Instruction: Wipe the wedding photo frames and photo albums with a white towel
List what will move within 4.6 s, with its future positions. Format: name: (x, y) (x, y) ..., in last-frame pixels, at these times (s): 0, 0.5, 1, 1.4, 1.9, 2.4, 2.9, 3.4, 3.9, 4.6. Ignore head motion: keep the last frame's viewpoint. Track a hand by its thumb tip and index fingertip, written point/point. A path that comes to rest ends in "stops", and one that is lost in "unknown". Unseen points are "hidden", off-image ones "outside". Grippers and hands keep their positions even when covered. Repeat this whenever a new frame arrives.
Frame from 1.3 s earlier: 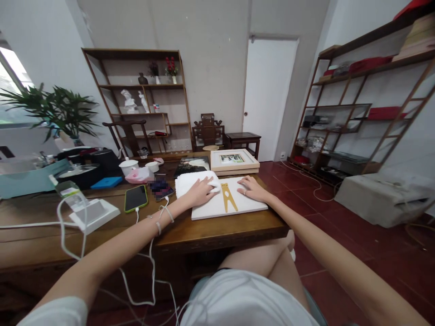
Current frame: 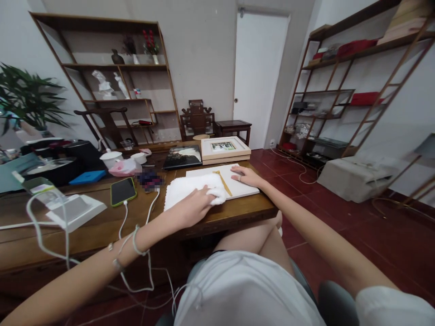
white towel: (194, 191) (192, 173) (195, 182) (202, 176) (204, 174) (210, 182) (209, 169) (224, 183) (226, 173) (190, 174)
left hand: (210, 202)/(214, 200) (212, 179)/(214, 178) (215, 194)/(215, 194) (221, 187)/(224, 187) (222, 183)/(225, 184) (225, 195)/(229, 196) (229, 174)/(229, 176) (238, 196)/(238, 198) (242, 183)/(243, 187) (192, 178)/(204, 175)
right hand: (231, 178)/(229, 171) (231, 178)/(229, 171) (231, 178)/(229, 171) (231, 178)/(229, 171) (232, 178)/(229, 171) (237, 174)/(232, 170) (238, 174)/(231, 170) (240, 173)/(232, 170) (249, 156)/(238, 159) (235, 174)/(232, 170)

